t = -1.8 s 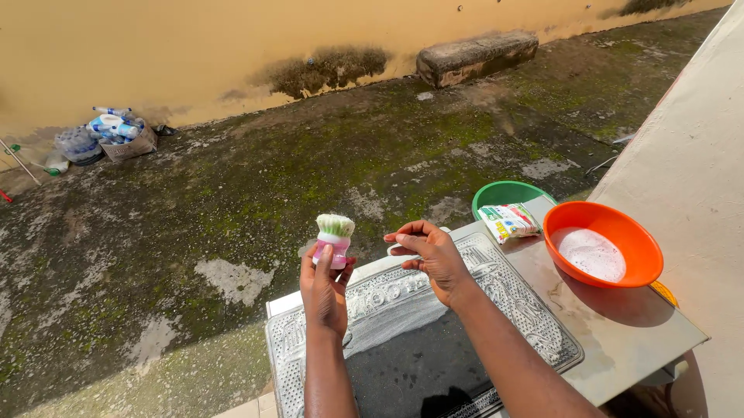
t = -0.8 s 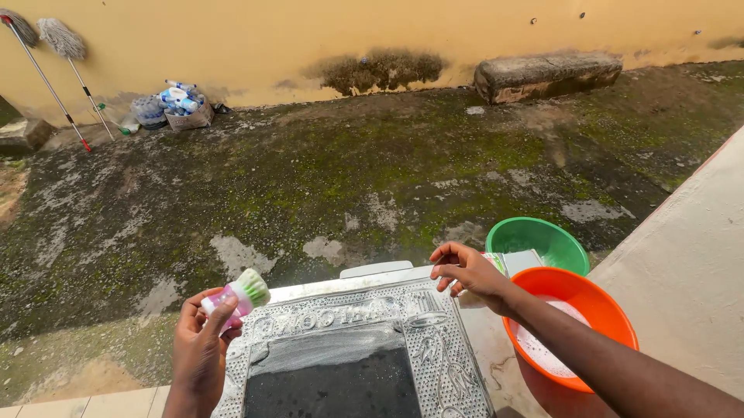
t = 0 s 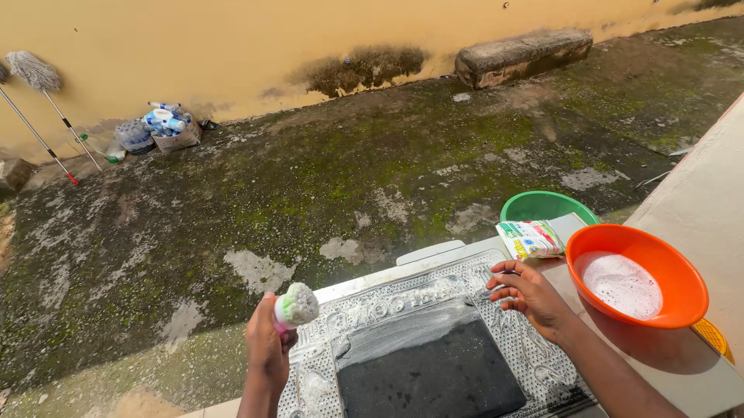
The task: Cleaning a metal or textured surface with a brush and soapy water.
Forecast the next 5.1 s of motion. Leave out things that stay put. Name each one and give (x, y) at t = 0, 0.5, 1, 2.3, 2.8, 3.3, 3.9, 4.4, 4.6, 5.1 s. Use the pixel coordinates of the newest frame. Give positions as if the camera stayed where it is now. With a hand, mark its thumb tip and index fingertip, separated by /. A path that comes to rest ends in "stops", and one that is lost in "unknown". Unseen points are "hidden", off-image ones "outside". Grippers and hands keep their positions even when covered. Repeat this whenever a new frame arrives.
pink scrub brush with green bristles: (292, 309) (256, 315) (260, 316) (414, 243) (471, 229) (500, 227) (512, 256) (580, 241) (626, 225) (632, 246)
left hand: (268, 296)/(285, 304) (232, 309)/(251, 310) (237, 312)/(251, 312) (411, 251)/(385, 250) (400, 264)/(399, 266) (323, 281)/(329, 281) (317, 267)/(325, 268) (377, 239)/(382, 242) (424, 209)/(424, 213) (517, 162)/(504, 160)
right hand: (500, 276)/(495, 273) (508, 301)/(504, 296) (480, 282)/(478, 278) (432, 266)/(428, 234) (479, 242)/(480, 217) (505, 231)/(511, 217) (522, 254)/(525, 242) (595, 232)/(593, 224) (641, 215)/(637, 209) (632, 239)/(638, 228)

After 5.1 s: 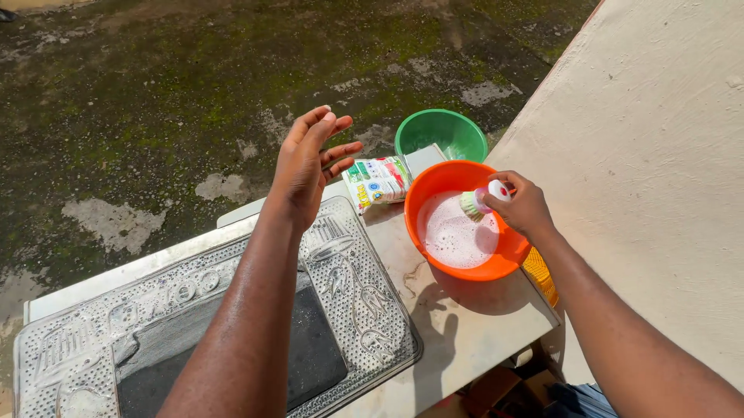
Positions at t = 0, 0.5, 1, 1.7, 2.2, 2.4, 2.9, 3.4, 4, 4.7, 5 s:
pink scrub brush with green bristles: (484, 200) (472, 214) (476, 201) (280, 282) (275, 290) (270, 282) (236, 309) (160, 350) (250, 295) (309, 279) (169, 344)
left hand: (328, 115)/(328, 108) (339, 132)/(332, 127) (261, 172)/(265, 163) (18, 288)/(48, 269) (5, 306)/(40, 289) outside/(6, 293) outside outside/(4, 280) outside outside/(15, 260) outside/(10, 249)
right hand: (484, 194)/(492, 181) (464, 221)/(468, 199) (488, 180)/(483, 192) (270, 274)/(293, 257) (264, 286)/(282, 267) (257, 278)/(274, 263) (223, 302)/(246, 290) (165, 355)/(177, 349) (244, 301)/(254, 281) (293, 273)/(313, 259) (162, 354)/(178, 345)

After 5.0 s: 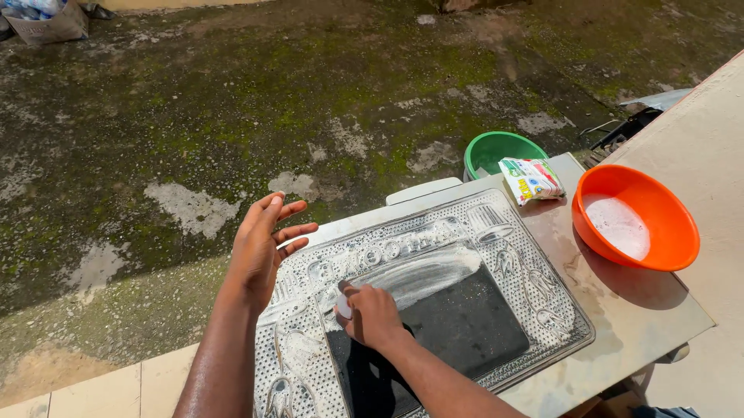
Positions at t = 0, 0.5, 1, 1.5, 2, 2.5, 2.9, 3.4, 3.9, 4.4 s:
pink scrub brush with green bristles: (345, 307) (460, 253) (393, 276) (409, 273) (444, 261) (421, 273) (347, 324) (459, 271) (408, 293) (436, 269)
left hand: (275, 198)/(284, 191) (267, 187)/(274, 181) (250, 192)/(256, 185) (262, 216)/(261, 206) (300, 236)/(297, 224) (274, 256)/(276, 242) (246, 241)/(260, 229) (255, 236)/(273, 227) (227, 241)/(244, 228) (228, 224)/(246, 208)
right hand: (339, 315)/(353, 308) (447, 248)/(463, 236) (382, 276)/(397, 263) (401, 277)/(409, 253) (433, 262)/(442, 243) (416, 275)/(420, 253) (341, 329)/(350, 309) (449, 270)/(461, 251) (396, 290)/(409, 281) (429, 270)/(437, 253)

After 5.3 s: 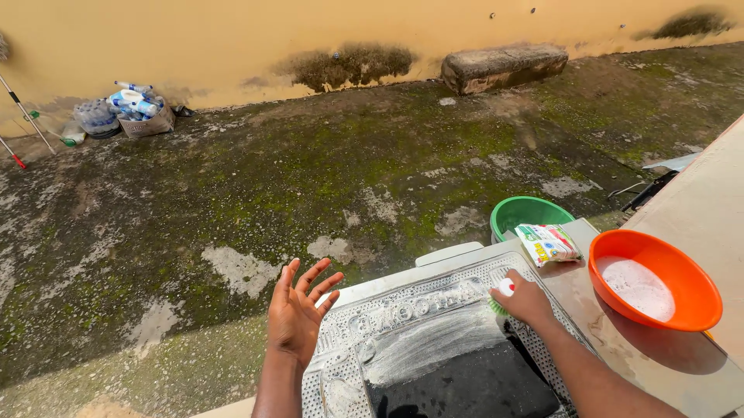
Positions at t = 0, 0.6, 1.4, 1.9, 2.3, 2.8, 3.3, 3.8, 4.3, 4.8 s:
pink scrub brush with green bristles: (502, 295) (539, 236) (662, 233) (655, 267) (623, 290) (592, 269) (473, 307) (427, 330) (368, 375) (513, 330)
left hand: (286, 269)/(297, 260) (361, 224)/(377, 209) (538, 151)/(542, 148) (588, 158)/(555, 169) (561, 173)/(529, 180) (501, 190)/(485, 194) (293, 280)/(309, 263) (212, 313)/(241, 300) (244, 299)/(270, 287) (271, 301)/(290, 287)
right hand: (491, 291)/(506, 280) (538, 232)/(541, 227) (673, 228)/(671, 219) (655, 275)/(650, 252) (626, 285)/(623, 274) (604, 250)/(597, 259) (464, 306)/(471, 289) (418, 329)/(429, 321) (365, 376)/(371, 363) (504, 324)/(516, 309)

